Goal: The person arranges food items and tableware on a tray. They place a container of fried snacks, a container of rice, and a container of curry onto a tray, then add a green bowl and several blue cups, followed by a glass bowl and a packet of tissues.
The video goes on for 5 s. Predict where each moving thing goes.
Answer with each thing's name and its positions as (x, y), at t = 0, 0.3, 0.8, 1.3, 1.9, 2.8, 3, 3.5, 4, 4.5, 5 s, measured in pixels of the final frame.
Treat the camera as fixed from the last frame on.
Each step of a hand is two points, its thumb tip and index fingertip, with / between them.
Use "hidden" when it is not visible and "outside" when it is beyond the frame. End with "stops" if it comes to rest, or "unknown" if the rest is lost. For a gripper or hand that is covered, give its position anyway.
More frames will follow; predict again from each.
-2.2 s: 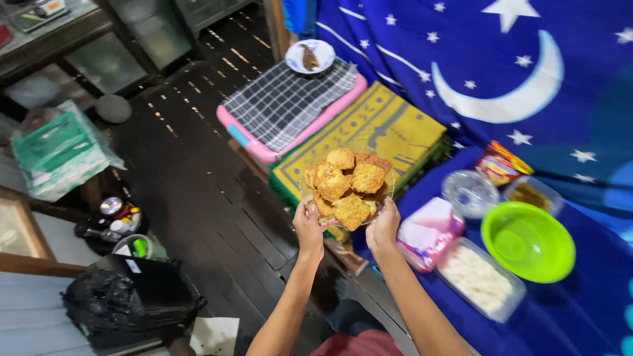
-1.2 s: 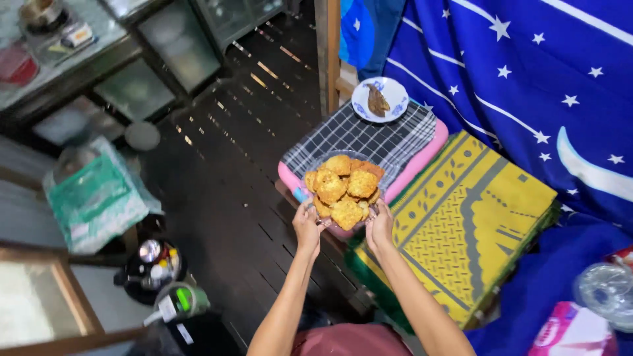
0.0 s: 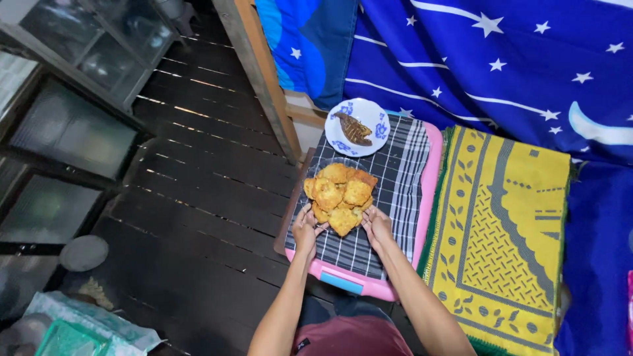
glass plate of fried snacks: (339, 197) (338, 200) (339, 199) (339, 199) (339, 199) (340, 198) (338, 197) (344, 183) stops
left hand: (310, 211)/(312, 204) (306, 213)/(310, 205) (307, 209)/(310, 202) (309, 210)/(311, 203) (308, 210)/(310, 202) (310, 212)/(312, 203) (309, 212)/(309, 203) (361, 235)/(354, 207) (496, 321)/(502, 303) outside outside
right hand: (373, 208)/(363, 202) (371, 215)/(363, 209) (371, 219)/(364, 212) (370, 218)/(363, 211) (370, 219)/(362, 214) (368, 220)/(364, 215) (367, 221)/(364, 215) (420, 252)/(421, 244) outside/(560, 352) outside outside

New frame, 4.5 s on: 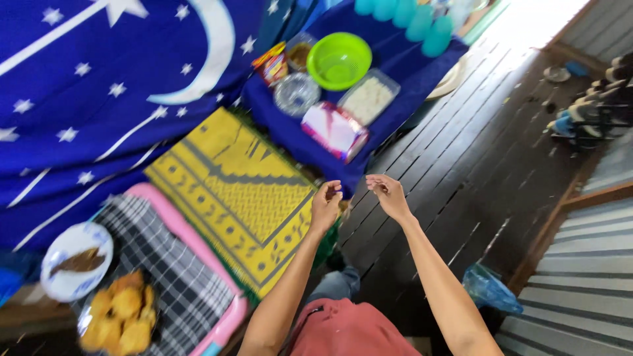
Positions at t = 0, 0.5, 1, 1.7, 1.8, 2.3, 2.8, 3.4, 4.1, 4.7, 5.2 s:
clear rectangular container of rice: (369, 98) (369, 98) (369, 98) (355, 89) (360, 84) (373, 69) (375, 79) (379, 55) (321, 179) (242, 240) (180, 234)
left hand: (340, 193)/(339, 183) (376, 147)/(370, 134) (376, 123)/(361, 117) (367, 118)/(357, 117) (368, 115)/(359, 114) (357, 93)/(347, 95) (347, 98)/(351, 98) (356, 80)/(354, 83) (314, 217)/(312, 213) (247, 279)/(245, 272) (196, 264)/(191, 258)
right hand: (374, 184)/(369, 177) (393, 120)/(389, 117) (386, 73)/(384, 72) (369, 71)/(366, 80) (375, 66)/(371, 77) (393, 48)/(392, 59) (394, 54)/(388, 66) (394, 32)/(387, 40) (324, 137)/(317, 146) (242, 191)/(236, 191) (200, 211)/(196, 222)

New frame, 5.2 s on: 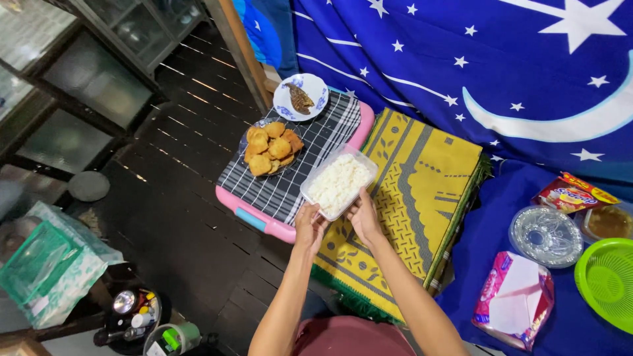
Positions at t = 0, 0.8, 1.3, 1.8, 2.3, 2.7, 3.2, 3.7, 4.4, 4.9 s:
clear rectangular container of rice: (338, 182) (329, 129) (331, 123) (331, 125) (334, 120) stops
left hand: (317, 205)/(320, 196) (321, 152)/(316, 149) (324, 146)/(318, 142) (321, 150)/(313, 149) (318, 153)/(316, 151) (342, 165)/(345, 158) (405, 231)/(411, 228) (502, 318)/(508, 317) (582, 245)/(584, 242) (603, 223)/(594, 215)
right hand: (364, 190)/(351, 186) (351, 137)/(350, 135) (351, 133)/(351, 133) (349, 139)/(349, 138) (344, 148)/(346, 145) (376, 178)/(377, 175) (447, 267)/(444, 258) outside outside outside

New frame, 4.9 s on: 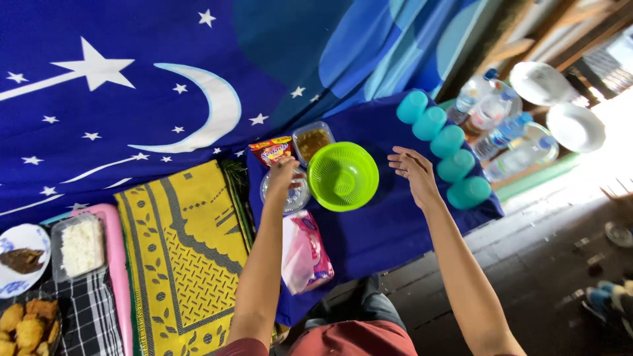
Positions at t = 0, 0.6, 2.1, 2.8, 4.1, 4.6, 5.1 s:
small clear container of curry: (314, 142) (314, 142) (328, 130) (327, 120) (192, 264) (136, 317) (99, 327)
left hand: (295, 162)/(294, 157) (312, 148)/(306, 155) (313, 139)/(319, 148) (309, 136)/(315, 141) (163, 294)/(176, 289) (105, 352)/(122, 344) outside/(86, 345)
right hand: (403, 156)/(395, 149) (351, 127)/(345, 127) (347, 122)/(342, 122) (349, 107)/(343, 111) (216, 245)/(215, 245) (161, 296)/(160, 296) (120, 311)/(123, 304)

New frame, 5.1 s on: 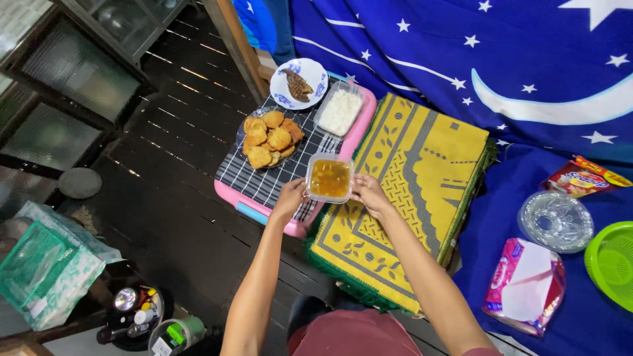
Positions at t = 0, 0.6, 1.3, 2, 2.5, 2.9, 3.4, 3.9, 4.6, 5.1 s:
small clear container of curry: (329, 178) (312, 166) (312, 167) (310, 166) (310, 165) (310, 166) (310, 164) stops
left hand: (304, 183)/(312, 181) (289, 171)/(294, 167) (292, 172)/(298, 167) (289, 169)/(294, 166) (289, 172)/(293, 168) (288, 171)/(291, 170) (291, 173)/(293, 172) (288, 174)/(288, 173) (371, 189)/(373, 188) (491, 278)/(491, 278)
right hand: (352, 181)/(350, 176) (329, 172)/(330, 168) (328, 177)/(333, 172) (327, 177)/(331, 172) (324, 176)/(330, 170) (324, 179)/(331, 173) (323, 178)/(327, 174) (325, 177)/(327, 176) (407, 205)/(409, 200) (531, 319)/(530, 307)

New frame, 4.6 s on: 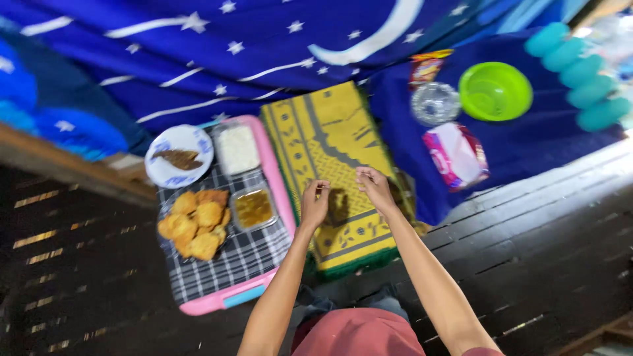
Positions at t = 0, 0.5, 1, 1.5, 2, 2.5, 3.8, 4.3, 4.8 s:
left hand: (327, 186)/(327, 184) (451, 172)/(449, 172) (509, 150)/(509, 152) (534, 118)/(534, 118) (558, 107)/(557, 105) (588, 101)/(583, 98) (580, 83)/(576, 80) (585, 78)/(580, 82) (603, 113)/(595, 94)
right hand: (360, 174)/(357, 170) (489, 175)/(481, 168) (556, 159)/(545, 153) (566, 126)/(554, 123) (587, 112)/(575, 111) (619, 110)/(607, 111) (612, 91)/(608, 83) (619, 82)/(615, 75) (628, 109)/(617, 86)

